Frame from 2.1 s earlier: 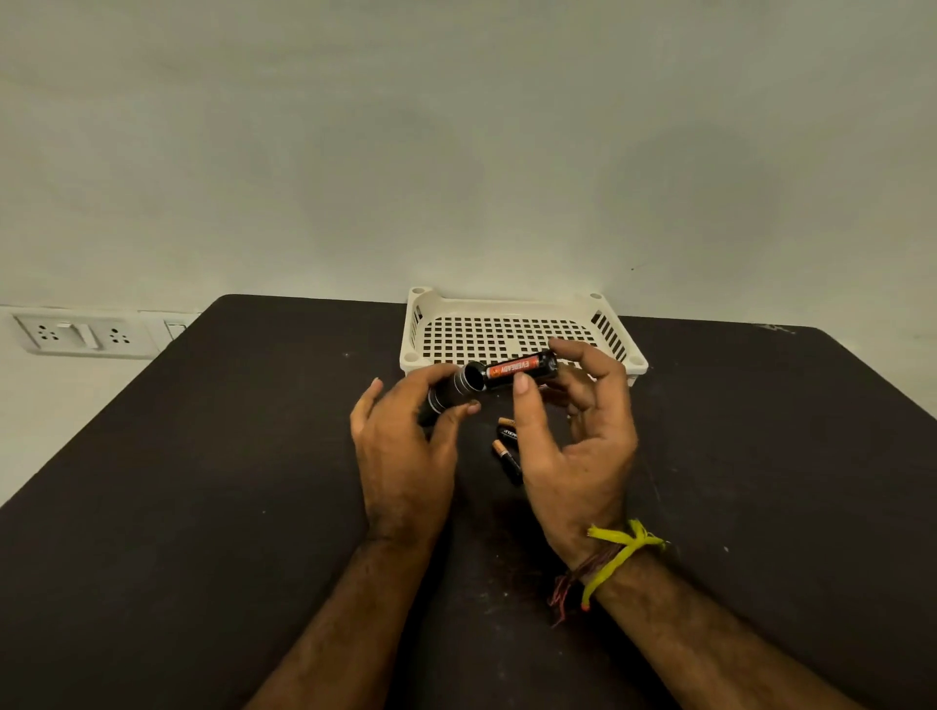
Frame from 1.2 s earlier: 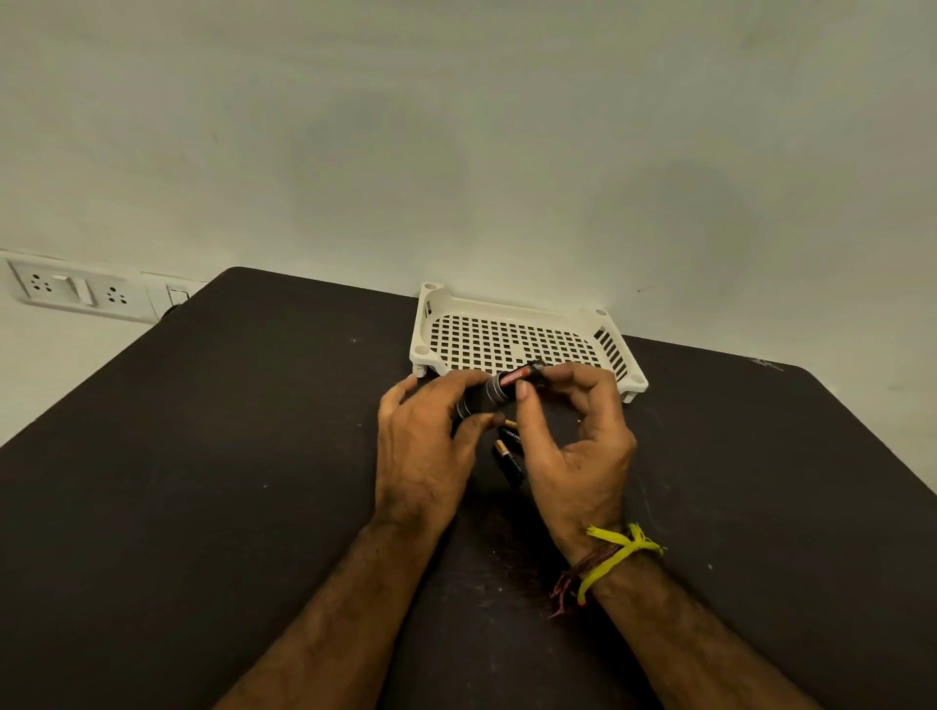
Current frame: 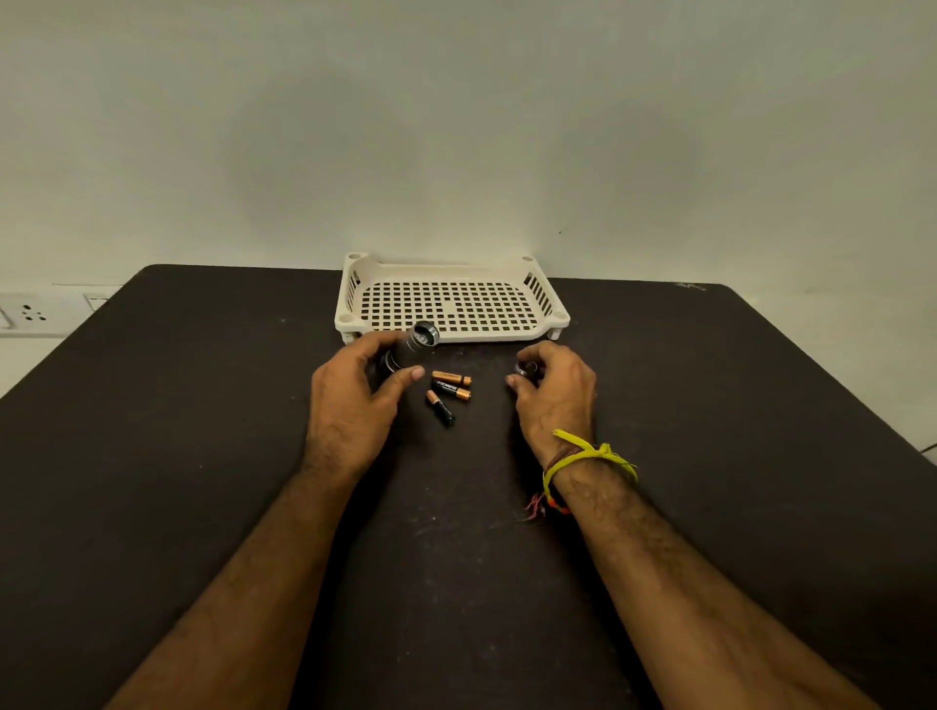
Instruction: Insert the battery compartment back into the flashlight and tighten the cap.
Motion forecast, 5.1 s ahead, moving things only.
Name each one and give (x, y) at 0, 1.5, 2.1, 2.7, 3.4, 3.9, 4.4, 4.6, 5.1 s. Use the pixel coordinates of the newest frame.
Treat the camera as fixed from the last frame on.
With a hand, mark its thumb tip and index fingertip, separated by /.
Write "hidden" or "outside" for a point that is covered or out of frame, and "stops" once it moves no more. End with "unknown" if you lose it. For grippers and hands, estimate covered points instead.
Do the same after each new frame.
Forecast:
silver flashlight: (403, 353) (418, 365) stops
silver flashlight tail cap: (529, 370) (463, 347) (464, 359) (466, 347) stops
left hand: (418, 371)/(407, 328) (426, 379)/(424, 342) (429, 382)/(430, 346) (427, 376)/(419, 339) (422, 374)/(415, 339) (424, 380)/(419, 342) (423, 376)/(416, 339) (430, 381)/(423, 343) (425, 378)/(416, 340)
right hand: (514, 373)/(519, 353) (464, 359)/(459, 328) (464, 347)/(473, 358) (471, 341)/(470, 337) (466, 350)/(478, 310) (465, 348)/(466, 339) (461, 358)/(464, 322) (464, 351)/(478, 337) (456, 361)/(460, 333)

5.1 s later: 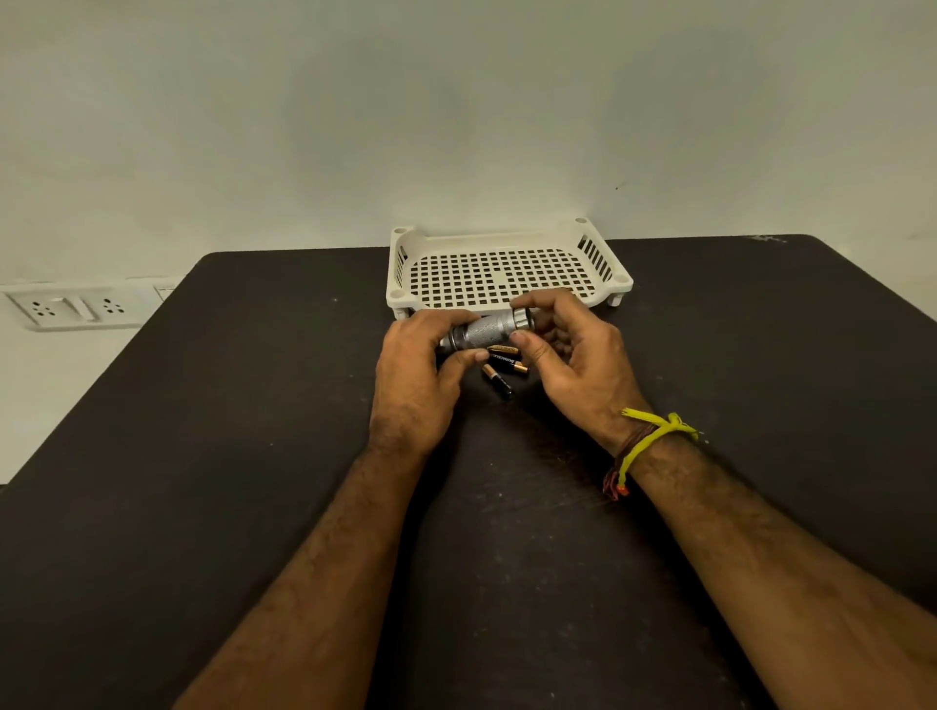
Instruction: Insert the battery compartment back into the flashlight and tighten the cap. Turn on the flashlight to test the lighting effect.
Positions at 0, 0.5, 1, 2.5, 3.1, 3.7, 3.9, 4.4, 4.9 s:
silver flashlight: (468, 335) (473, 335) (469, 331) (473, 333) (496, 330) (542, 323) (540, 329) stops
silver flashlight tail cap: (523, 319) (527, 319) (523, 317) (526, 316) (549, 308) (597, 305) (593, 312) stops
left hand: (481, 351)/(470, 312) (487, 353)/(474, 313) (483, 348)/(469, 309) (488, 348)/(474, 312) (506, 354)/(482, 312) (367, 287)/(397, 266) (344, 298)/(382, 267) (334, 302)/(379, 270) (329, 300)/(389, 268)
right hand: (514, 332)/(517, 302) (523, 319)/(534, 296) (516, 329)/(519, 303) (519, 321)/(526, 302) (524, 303)/(550, 307) (568, 289)/(598, 303) (567, 297)/(591, 312) stops

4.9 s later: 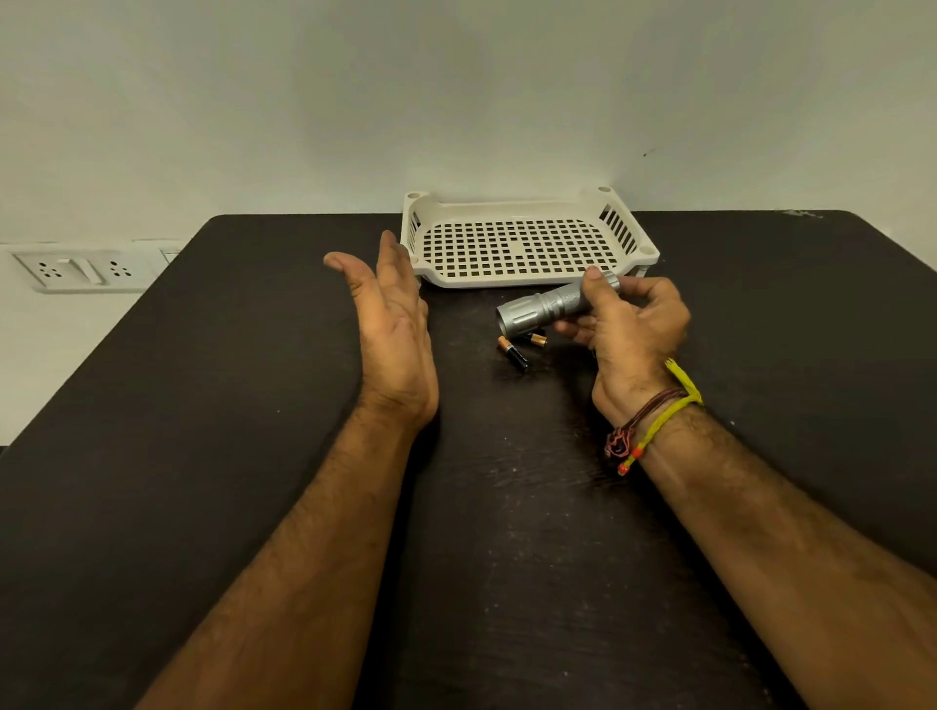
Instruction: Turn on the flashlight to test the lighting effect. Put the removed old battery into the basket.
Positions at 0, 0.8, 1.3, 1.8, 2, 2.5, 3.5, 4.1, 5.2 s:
silver flashlight: (555, 305) (556, 302) (556, 302) (556, 301) (556, 299) (553, 289) (427, 243) (331, 253) (323, 270)
silver flashlight tail cap: (612, 283) (613, 281) (612, 281) (611, 280) (611, 279) (609, 262) (423, 189) (324, 205) (309, 225)
left hand: (339, 261)/(402, 232) (340, 256)/(412, 234) (343, 253)/(412, 233) (342, 260)/(410, 234) (362, 254)/(413, 237) (521, 302)/(513, 297) (453, 272)/(429, 266) (347, 277)/(324, 280) (446, 275)/(421, 273)
right hand: (585, 268)/(612, 280) (587, 266)/(612, 276) (587, 264)/(613, 275) (586, 266)/(609, 277) (588, 265)/(618, 271) (586, 253)/(614, 260) (533, 278)/(548, 255) (535, 287)/(538, 277) (537, 308)/(536, 294)

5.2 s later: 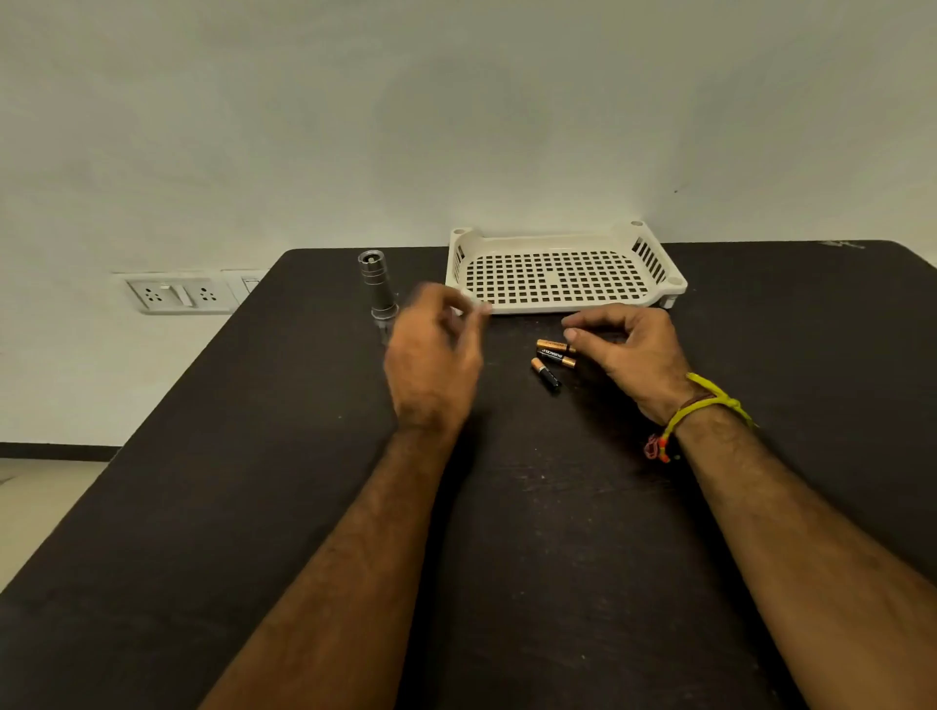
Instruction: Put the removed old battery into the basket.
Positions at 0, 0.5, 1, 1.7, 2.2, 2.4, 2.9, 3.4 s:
black and copper battery: (545, 372) (542, 368) (512, 354) (513, 308) (511, 284) (506, 284) (520, 298) (520, 298)
black and copper battery: (556, 357) (571, 345) (568, 343) (569, 314) (569, 282) (568, 282) (595, 289) (595, 289)
black and copper battery: (556, 345) (578, 331) (576, 332) (576, 299) (576, 270) (576, 271) (615, 281) (615, 281)
left hand: (486, 303)/(464, 301) (578, 367)/(538, 344) (512, 352)/(494, 344) (517, 301)/(501, 301) (514, 275)/(497, 279) (510, 275)/(492, 282) (484, 263)/(466, 242) (508, 312)/(495, 274)
right hand: (568, 333)/(567, 320) (571, 343)/(574, 338) (570, 343)/(573, 335) (573, 314)/(578, 311) (573, 279)/(577, 278) (571, 278)/(577, 275) (627, 270)/(609, 247) (654, 320)/(644, 295)

